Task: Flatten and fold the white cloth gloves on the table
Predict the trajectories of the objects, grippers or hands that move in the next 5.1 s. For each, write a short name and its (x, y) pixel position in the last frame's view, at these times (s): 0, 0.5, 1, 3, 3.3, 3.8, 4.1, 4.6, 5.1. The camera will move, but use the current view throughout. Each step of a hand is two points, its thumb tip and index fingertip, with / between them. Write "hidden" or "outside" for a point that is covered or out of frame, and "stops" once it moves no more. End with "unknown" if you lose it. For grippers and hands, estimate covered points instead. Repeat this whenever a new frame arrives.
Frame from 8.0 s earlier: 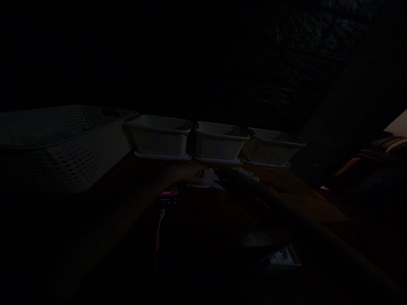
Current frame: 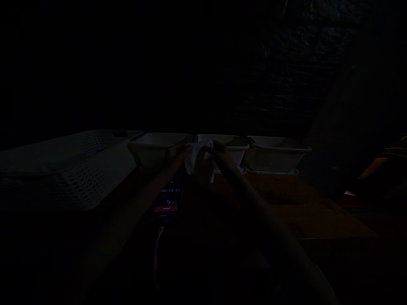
right hand: (205, 147)/(205, 147) (212, 142)/(213, 142) (212, 141)/(214, 140) (205, 148)/(207, 137) (205, 148)/(207, 138) (205, 149)/(207, 138) (205, 148)/(207, 138) (207, 147)/(208, 134) (209, 142)/(204, 138)

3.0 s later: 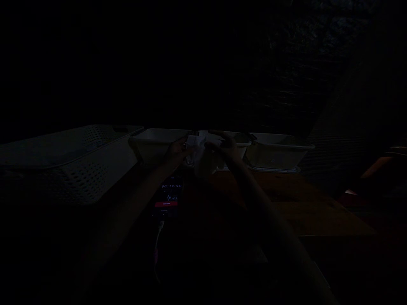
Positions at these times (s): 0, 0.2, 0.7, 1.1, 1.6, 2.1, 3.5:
white cloth glove: (203, 152) (203, 153) (204, 154) (205, 153) (206, 156) (204, 163) (193, 152)
left hand: (199, 149)/(197, 141) (198, 148)/(195, 142) (199, 150)/(195, 143) (200, 152)/(195, 143) (192, 137)/(198, 143) (185, 136)/(202, 146) (181, 131)/(193, 132)
right hand: (207, 143)/(209, 133) (206, 144)/(208, 134) (206, 144)/(208, 134) (206, 144)/(209, 134) (208, 143)/(209, 130) (211, 137)/(205, 134) (198, 164)/(200, 157)

